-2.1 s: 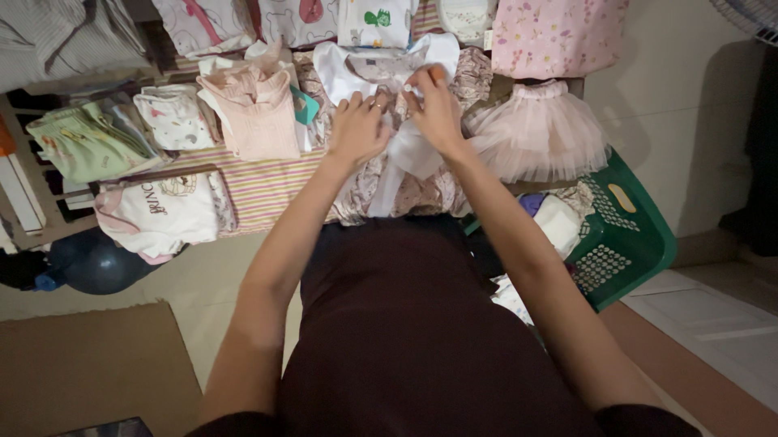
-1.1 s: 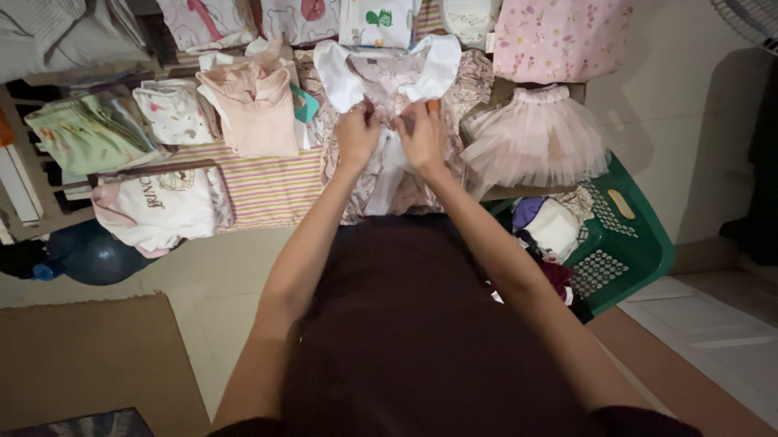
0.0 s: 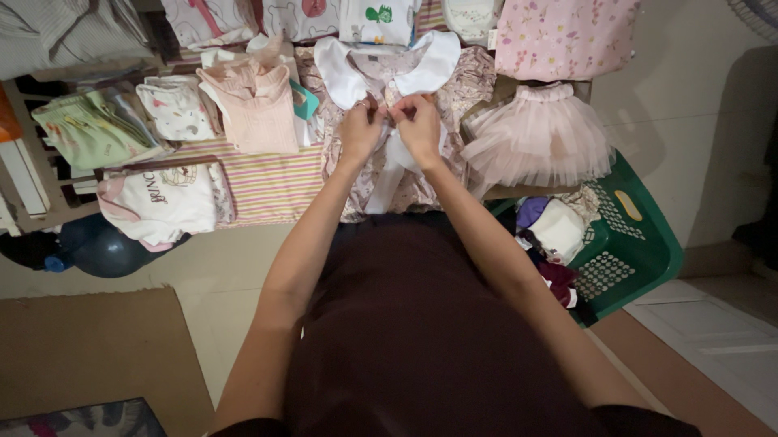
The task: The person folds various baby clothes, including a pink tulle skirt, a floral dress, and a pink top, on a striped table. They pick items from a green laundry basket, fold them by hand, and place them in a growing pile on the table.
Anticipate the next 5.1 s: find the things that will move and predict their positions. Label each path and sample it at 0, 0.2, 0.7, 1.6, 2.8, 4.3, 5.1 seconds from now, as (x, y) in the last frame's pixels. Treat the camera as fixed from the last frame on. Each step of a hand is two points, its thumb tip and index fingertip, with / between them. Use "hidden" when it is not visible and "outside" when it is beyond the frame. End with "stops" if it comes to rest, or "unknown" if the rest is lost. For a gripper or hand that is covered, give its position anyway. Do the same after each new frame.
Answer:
left hand: (383, 107)/(375, 110) (382, 107)/(376, 110) (384, 115)/(380, 109) (385, 109)/(379, 107) (389, 111)/(385, 108) (392, 87)/(377, 90) (374, 80)/(373, 84)
right hand: (393, 109)/(397, 109) (394, 109)/(397, 109) (394, 109)/(397, 107) (396, 106)/(400, 104) (397, 109)/(413, 95) (401, 107)/(394, 101) (387, 85)/(394, 85)

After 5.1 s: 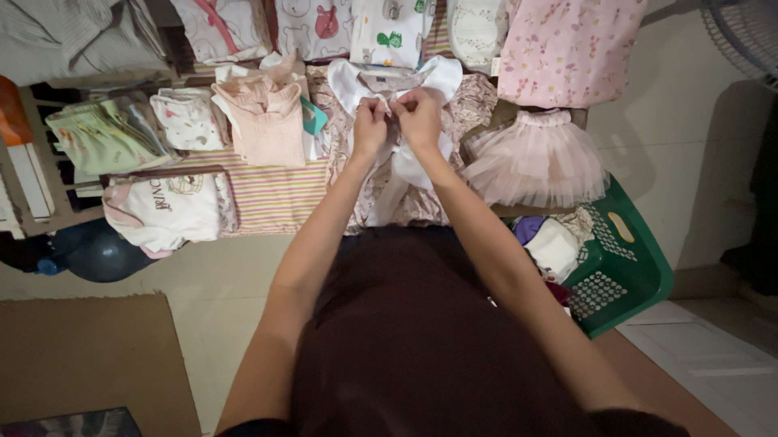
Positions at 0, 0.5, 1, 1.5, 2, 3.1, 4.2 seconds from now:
left hand: (381, 98)/(381, 102) (382, 99)/(381, 101) (386, 103)/(386, 105) (386, 101)/(386, 101) (386, 102)/(385, 102) (387, 102)/(385, 103) (385, 114)/(381, 92)

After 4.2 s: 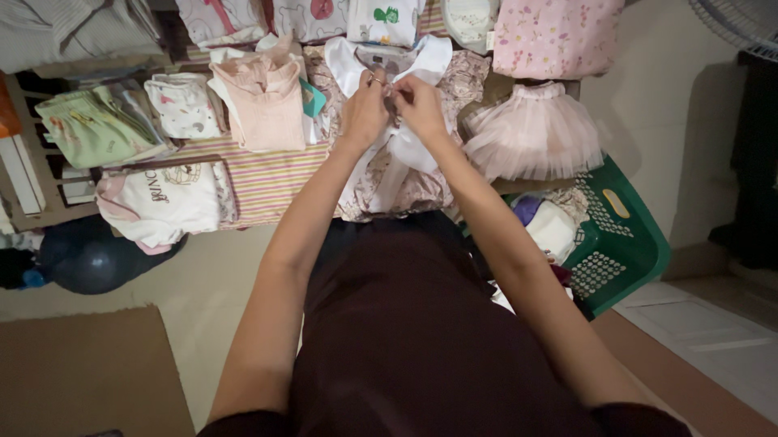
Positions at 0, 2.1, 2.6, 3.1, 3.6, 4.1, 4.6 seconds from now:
pink floral dress with white collar and bow: (394, 136) (549, 57) (431, 160) (422, 150) (420, 137) (424, 134) (449, 88)
right hand: (396, 95)/(397, 91) (653, 89)/(676, 66) (489, 227)/(490, 215) (495, 169)/(501, 162) (484, 85)/(497, 82) (474, 104)/(493, 92) (556, 116)/(556, 99)

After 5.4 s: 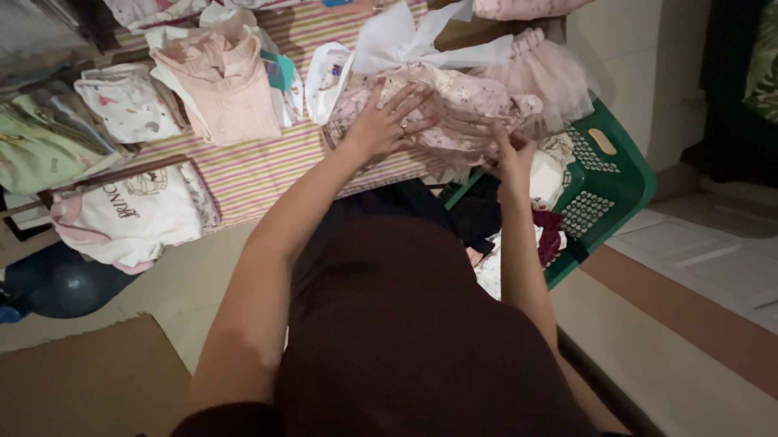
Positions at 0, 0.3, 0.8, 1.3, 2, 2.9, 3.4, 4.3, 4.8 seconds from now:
pink floral dress with white collar and bow: (425, 107) (427, 103) (423, 98) (425, 93) (385, 99) (390, 82) (352, 96) (493, 75) (424, 101)
left hand: (416, 147)/(442, 116) (408, 131)/(438, 114) (370, 112)/(375, 73) (386, 113)/(371, 83) (363, 106)/(339, 69) (357, 96)/(338, 77) (330, 134)/(364, 138) (307, 114)/(301, 79) (406, 118)/(407, 97)
right hand: (497, 126)/(522, 125) (490, 136)/(498, 145) (501, 134)/(505, 138) (482, 126)/(498, 125) (385, 132)/(387, 93) (413, 103)/(422, 79) (416, 166)/(391, 153) (520, 76)/(528, 51) (469, 90)/(473, 61)

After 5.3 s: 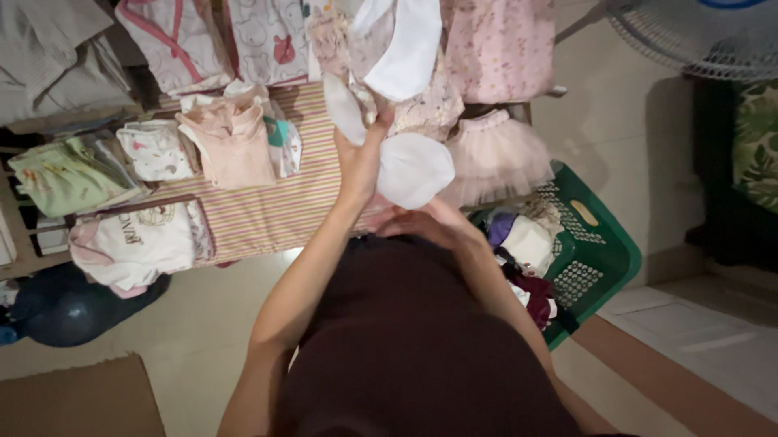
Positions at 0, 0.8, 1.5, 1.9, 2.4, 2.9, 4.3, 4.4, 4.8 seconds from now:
pink floral dress with white collar and bow: (395, 91) (488, 12) outside (514, 5) stops
cream baby garment with small colorful logo: (530, 243) (530, 243) (530, 243) (530, 243) (530, 243) (524, 210) (457, 129) (454, 134) (448, 137)
cream garment with orange floral print: (545, 215) (545, 215) (545, 215) (545, 215) (545, 215) (545, 215) (545, 215) (545, 215) (513, 194)
left hand: (388, 117)/(377, 99) (495, 1)/outside (506, 11)/outside (527, 165)/(559, 140) (539, 178)/(560, 162) (526, 169)/(544, 153) (537, 162)/(542, 159) (529, 162)/(535, 159) (520, 167)/(525, 162)
right hand: (409, 185)/(383, 191) (541, 7)/(533, 8) (557, 24)/(576, 20) (499, 199)/(513, 192) (535, 238)/(542, 235) (522, 202)/(538, 204) (545, 161)/(537, 151) (574, 178)/(561, 174) (528, 179)/(529, 179)

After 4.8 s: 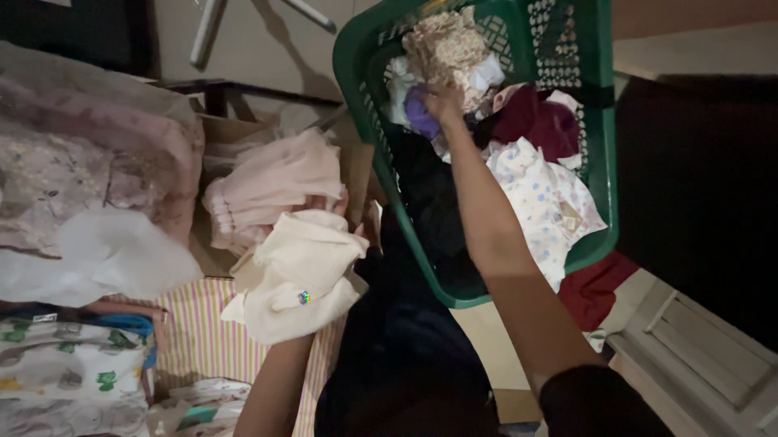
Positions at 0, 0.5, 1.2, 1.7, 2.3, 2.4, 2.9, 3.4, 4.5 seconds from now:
cream baby garment with small colorful logo: (299, 276) (300, 285) (296, 282) (296, 286) (312, 316) (311, 356) hidden hidden outside
cream garment with orange floral print: (446, 51) (449, 51) (457, 55) (507, 79) (469, 286) (451, 337) (261, 425) (279, 351) (256, 383)
left hand: (361, 254)/(359, 231) (357, 248)/(354, 225) (358, 255)/(353, 230) (354, 263)/(346, 234) (346, 349)/(322, 312) (325, 399)/(304, 360) (293, 381)/(303, 354) (281, 387)/(285, 363) outside
right hand: (418, 89)/(420, 80) (442, 102)/(447, 81) (489, 86)/(491, 80) (562, 106)/(547, 69) (568, 392)/(480, 271) (520, 420)/(430, 327) outside outside outside/(255, 390)

